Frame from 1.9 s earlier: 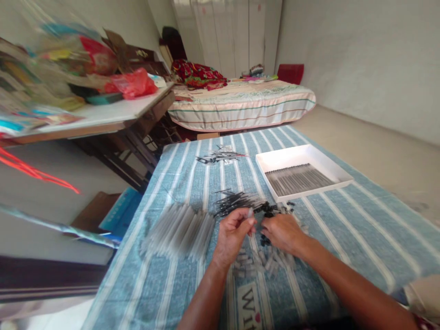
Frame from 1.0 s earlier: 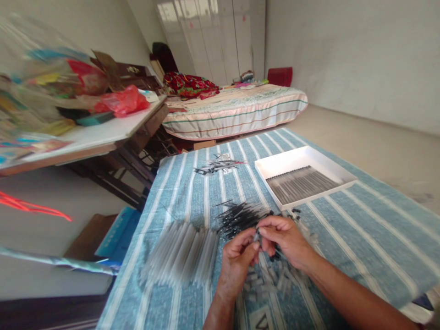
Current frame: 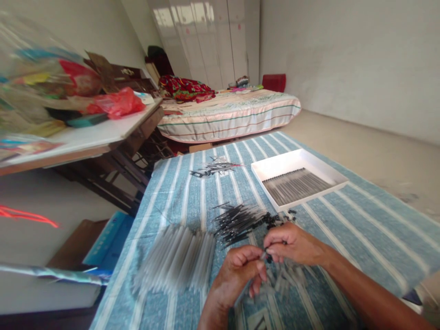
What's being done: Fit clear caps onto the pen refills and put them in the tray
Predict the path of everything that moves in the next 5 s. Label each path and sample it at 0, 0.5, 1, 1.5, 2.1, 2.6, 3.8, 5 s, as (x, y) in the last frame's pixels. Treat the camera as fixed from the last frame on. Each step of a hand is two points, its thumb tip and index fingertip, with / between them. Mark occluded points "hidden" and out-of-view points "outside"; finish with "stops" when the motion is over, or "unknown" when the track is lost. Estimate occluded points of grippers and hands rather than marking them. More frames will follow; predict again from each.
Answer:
translucent grey pen barrel: (260, 260) (263, 259) (263, 260) (264, 260) (265, 258) (264, 255) (234, 243) (237, 245)
left hand: (266, 264)/(268, 262) (269, 265)/(269, 263) (270, 268)/(269, 266) (270, 268)/(269, 264) (270, 265)/(271, 263) (269, 264)/(267, 263) (238, 237)/(236, 240) (238, 235)/(235, 240)
right hand: (269, 250)/(268, 255) (266, 250)/(273, 258) (264, 248)/(274, 259) (265, 247)/(275, 258) (265, 248)/(279, 258) (264, 244)/(280, 256) (265, 269)/(267, 276) (258, 264)/(263, 272)

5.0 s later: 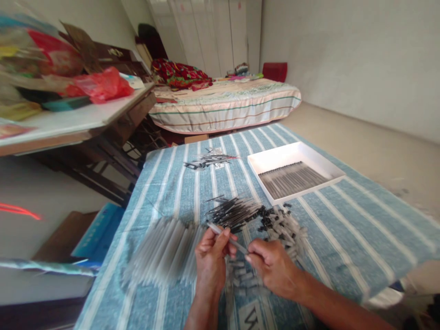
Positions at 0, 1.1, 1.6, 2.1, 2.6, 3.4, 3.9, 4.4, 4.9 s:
translucent grey pen barrel: (229, 240) (312, 170) hidden hidden hidden hidden hidden hidden hidden
translucent grey pen barrel: hidden hidden hidden hidden hidden (215, 241) (220, 242) (226, 241) (231, 228)
black-tipped pen refill: hidden hidden hidden hidden hidden (236, 224) (235, 226) (234, 233) hidden
left hand: (230, 230)/(227, 234) (220, 226)/(214, 226) (204, 248)/(205, 247) (202, 251)/(202, 253) (197, 249)/(200, 250) (221, 239)/(224, 227) (226, 242)/(231, 230) (237, 241)/(242, 231) (236, 229)/(237, 214)
right hand: (250, 258)/(254, 267) (315, 171)/(318, 170) unknown

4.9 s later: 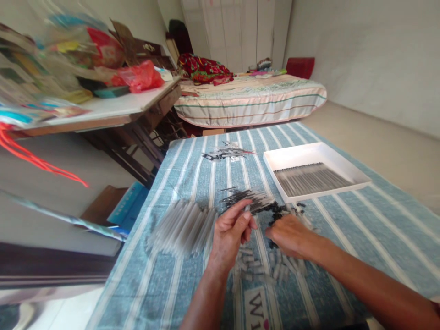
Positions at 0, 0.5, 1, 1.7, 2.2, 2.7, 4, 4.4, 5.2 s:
translucent grey pen barrel: (245, 214) (247, 221) (252, 221) (253, 224) (255, 225) (257, 226) (259, 229) stops
small black pen plug: hidden (263, 225) (259, 214) (259, 218) (260, 219) (263, 219) hidden hidden hidden
left hand: (250, 215)/(251, 202) (253, 222)/(255, 213) (256, 224)/(257, 215) (258, 225)/(261, 229) (260, 227)/(263, 233) (261, 231)/(265, 236) (263, 233)/(265, 242) (263, 234)/(265, 244) (265, 235)/(266, 238)
right hand: (277, 235)/(277, 242) (265, 229)/(264, 232) (259, 218)/(259, 216) (259, 221)/(260, 220) (260, 223)/(262, 223) (262, 225)/(259, 219) (263, 225)/(270, 233) stops

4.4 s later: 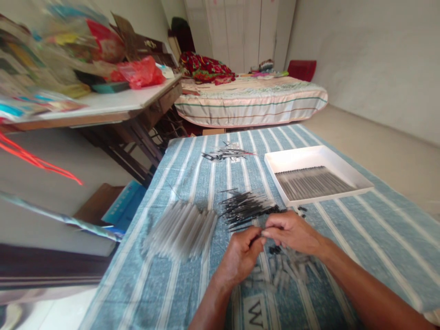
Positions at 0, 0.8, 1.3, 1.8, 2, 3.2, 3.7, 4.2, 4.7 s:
translucent grey pen barrel: (259, 236) (259, 236) (259, 233) (242, 220) (239, 219) (238, 226) (245, 233) (245, 232) (244, 229)
clear pen cap: hidden hidden hidden hidden hidden (275, 245) (267, 251) (263, 249) (261, 243)
left hand: (264, 239)/(266, 249) (266, 240)/(267, 243) (261, 236)/(266, 240) (248, 225)/(244, 231) (246, 222)/(243, 228) (239, 217)/(237, 223) (238, 217)/(237, 222) (241, 219)/(240, 223) (238, 217)/(239, 225)
right hand: (264, 231)/(273, 241) (266, 230)/(274, 239) (264, 225)/(274, 236) (273, 244)/(275, 245) (279, 251)/(279, 252) (274, 244)/(275, 247) (266, 252)/(267, 256) (262, 249)/(263, 253) (260, 243)/(259, 249)

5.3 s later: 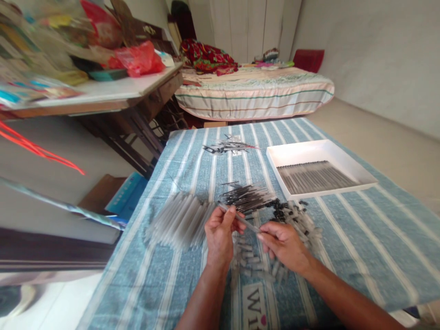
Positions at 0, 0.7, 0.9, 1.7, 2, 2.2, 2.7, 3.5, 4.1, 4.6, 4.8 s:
translucent grey pen barrel: (241, 221) (239, 213) (244, 217) (338, 158) (334, 164) (334, 165) (335, 167) hidden hidden hidden hidden
translucent grey pen barrel: hidden hidden hidden hidden hidden hidden hidden hidden hidden (203, 208) (217, 211)
left hand: (235, 209)/(237, 216) (241, 208)/(242, 215) (247, 210)/(247, 217) unknown
right hand: (258, 235)/(260, 242) (248, 230)/(251, 233) (255, 230)/(256, 233) (341, 165)/(343, 161) (337, 168)/(339, 165) unknown

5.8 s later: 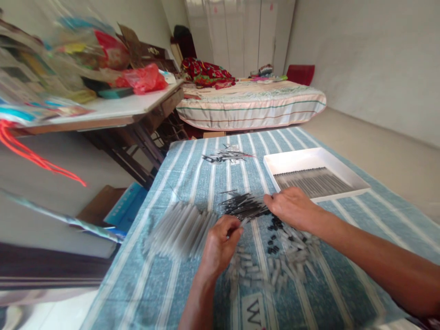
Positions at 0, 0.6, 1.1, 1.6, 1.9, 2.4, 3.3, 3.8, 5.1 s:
translucent grey pen barrel: (241, 225) (248, 227) (246, 224) (249, 227) (250, 229) (257, 235) (260, 241) stops
black-tipped pen refill: (257, 210) (254, 221) hidden hidden hidden hidden hidden hidden hidden
left hand: (241, 229)/(242, 233) (249, 235)/(250, 232) (248, 230)/(247, 227) (252, 233)/(251, 230) (254, 235)/(253, 232) (259, 242)/(259, 241) (264, 245)/(264, 250) stops
right hand: (277, 203)/(273, 205) (268, 220)/(263, 222) (285, 231)/(288, 235) (277, 235)/(279, 240) (274, 238)/(274, 242) (268, 231)/(269, 230) (268, 239)/(269, 241) (269, 236)/(270, 237) (266, 235)/(281, 248)

